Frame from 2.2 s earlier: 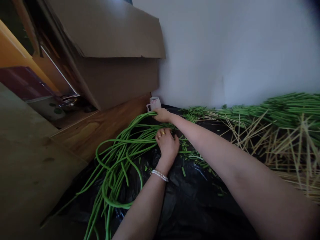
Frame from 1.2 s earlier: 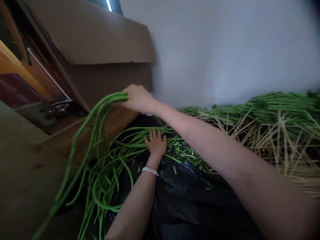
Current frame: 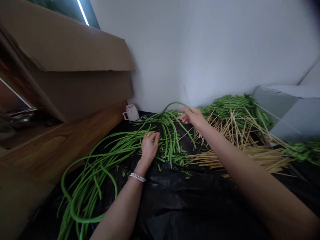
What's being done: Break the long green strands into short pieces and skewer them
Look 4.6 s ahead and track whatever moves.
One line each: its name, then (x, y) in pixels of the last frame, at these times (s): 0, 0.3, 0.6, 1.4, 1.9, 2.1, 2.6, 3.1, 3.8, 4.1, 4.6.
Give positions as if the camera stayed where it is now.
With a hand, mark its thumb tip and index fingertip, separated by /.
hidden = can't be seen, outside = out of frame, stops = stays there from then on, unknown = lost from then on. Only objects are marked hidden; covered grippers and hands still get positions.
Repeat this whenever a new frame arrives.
long green bean: (175, 103) (200, 130) (198, 133) (207, 134) (204, 130) (200, 126) (203, 128) (205, 130) (204, 129) (206, 131) (205, 132)
left hand: (159, 134)/(161, 134) (179, 142)/(181, 147) (190, 152)/(189, 159) (186, 154)/(183, 153) (182, 145)/(183, 152) (186, 152)/(186, 156) (179, 142)/(179, 145) (178, 140)/(177, 142) (185, 147)/(185, 152) (182, 143)/(184, 147) (173, 137)/(174, 139)
right hand: (185, 107)/(180, 112) (199, 120)/(195, 124) (198, 123)/(192, 127) (200, 138)/(199, 143) (195, 137)/(194, 141) (190, 136)/(189, 140) (189, 137)/(189, 140) (187, 138)/(186, 140) (188, 137)/(189, 140) (188, 138)/(189, 143) (184, 143)/(185, 145)

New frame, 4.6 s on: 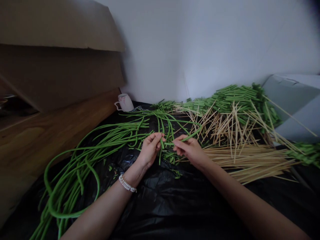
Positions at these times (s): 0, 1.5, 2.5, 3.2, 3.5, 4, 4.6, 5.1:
long green bean: (199, 130) (197, 127) (191, 129) (191, 126) (190, 128) (185, 133) (186, 132) (190, 128)
short green bean piece: (162, 143) (182, 197) stops
handful of short green bean pieces: hidden hidden (165, 148) (165, 150) (163, 146) (158, 151) (161, 158) (161, 157)
left hand: (162, 134)/(164, 135) (171, 143)/(170, 145) (168, 142)/(173, 149) (169, 141)/(166, 145) (166, 137)/(161, 143) (167, 144)/(163, 151) (173, 148)/(172, 154) (172, 147)/(169, 151)
right hand: (174, 141)/(175, 143) (181, 135)/(182, 136) (182, 131)/(183, 142) (177, 137)/(180, 140) (172, 145)/(170, 142) (179, 133)/(178, 145) (170, 144)/(173, 150) (178, 135)/(179, 138)

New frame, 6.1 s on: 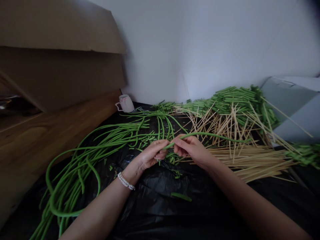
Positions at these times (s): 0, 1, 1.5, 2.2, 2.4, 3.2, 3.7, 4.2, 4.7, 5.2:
long green bean: (202, 134) (207, 134) (210, 154) (190, 130) (190, 129) (203, 152) (189, 134) (195, 128) (184, 166) (192, 133)
handful of short green bean pieces: (159, 155) (162, 151) (154, 145) (163, 157) (161, 158) (155, 145) (163, 158) (163, 157) (158, 154) (155, 146)
left hand: (168, 141)/(169, 148) (167, 140)/(165, 143) (160, 133)/(160, 140) (172, 152)/(173, 154) (173, 152)/(174, 155) (160, 136)/(158, 140) (173, 150)/(172, 153) (173, 149)/(171, 150) (167, 140)/(164, 143) (162, 138)/(160, 143)
right hand: (173, 140)/(175, 148) (171, 142)/(168, 141) (170, 143)/(167, 149) (176, 137)/(178, 142) (175, 139)/(177, 143) (170, 143)/(167, 149) (174, 139)/(176, 144) (174, 139)/(175, 142) (169, 149)/(164, 140) (174, 138)/(173, 149)

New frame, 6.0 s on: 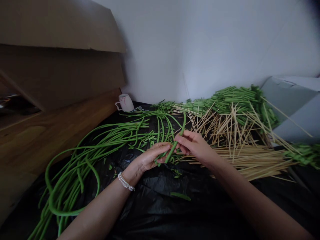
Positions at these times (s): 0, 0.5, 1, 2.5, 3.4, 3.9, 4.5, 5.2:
long green bean: (181, 135) (181, 139) (170, 151) (178, 137) (163, 155) hidden hidden hidden
long green bean: (174, 119) (174, 119) (174, 119) (174, 119) (174, 119) (174, 119) (175, 119) (178, 126)
handful of short green bean pieces: (160, 157) (161, 152) (158, 153) (160, 155) (158, 147) (158, 148) (156, 147) (164, 157)
left hand: (173, 146)/(174, 152) (170, 143)/(169, 143) (166, 140)/(163, 143) (172, 147)/(168, 149) (166, 138)/(166, 141) (165, 136)/(167, 141) (159, 135)/(163, 131) (173, 144)/(175, 149)
right hand: (175, 137)/(178, 144) (172, 141)/(170, 140) (167, 150)/(163, 142) (176, 136)/(178, 139) (163, 155)/(161, 156) (183, 137)/(183, 136) (189, 141)/(185, 135) (179, 148)/(179, 143)

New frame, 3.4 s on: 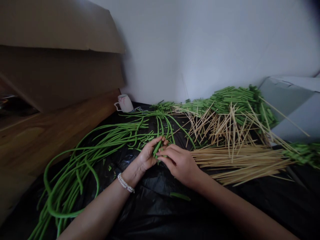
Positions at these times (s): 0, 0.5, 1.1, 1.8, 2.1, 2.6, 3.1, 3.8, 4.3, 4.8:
long green bean: (174, 120) (174, 120) (174, 120) (177, 127) (178, 126) (182, 119) (181, 121) (199, 128) (200, 134) (197, 130)
handful of short green bean pieces: (157, 148) (158, 148) (155, 148) (163, 158) (167, 166) stops
left hand: (165, 138)/(165, 141) (164, 136)/(167, 141) (159, 136)/(162, 132) (172, 144)/(174, 149) (169, 141)/(176, 149) (178, 162)/(179, 166) (177, 155)/(178, 160) (167, 139)/(165, 140) (166, 139)/(169, 139) (170, 140)/(173, 144)
right hand: (163, 155)/(160, 157) (183, 137)/(183, 137) (188, 141)/(185, 135) (178, 148)/(178, 144) (177, 146)/(177, 143) (185, 130)/(184, 135) (177, 137)/(179, 138) (170, 143)/(170, 143) (168, 149)/(163, 149) (171, 145)/(173, 146)

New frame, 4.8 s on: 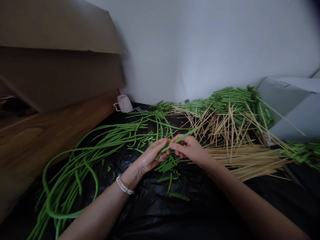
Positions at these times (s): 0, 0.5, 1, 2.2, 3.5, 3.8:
long green bean: (195, 130) (189, 129) (193, 130) (184, 131) (174, 127) (170, 127)
left hand: (169, 140)/(171, 144) (172, 149)/(176, 156) (167, 140)/(167, 142) (172, 150)/(174, 155) (164, 139)/(161, 144) (165, 138)/(161, 146)
right hand: (169, 145)/(171, 146) (175, 138)/(178, 140) (170, 142)/(167, 140) (172, 140)/(175, 144) (167, 150)/(164, 152) (167, 151)/(170, 157)

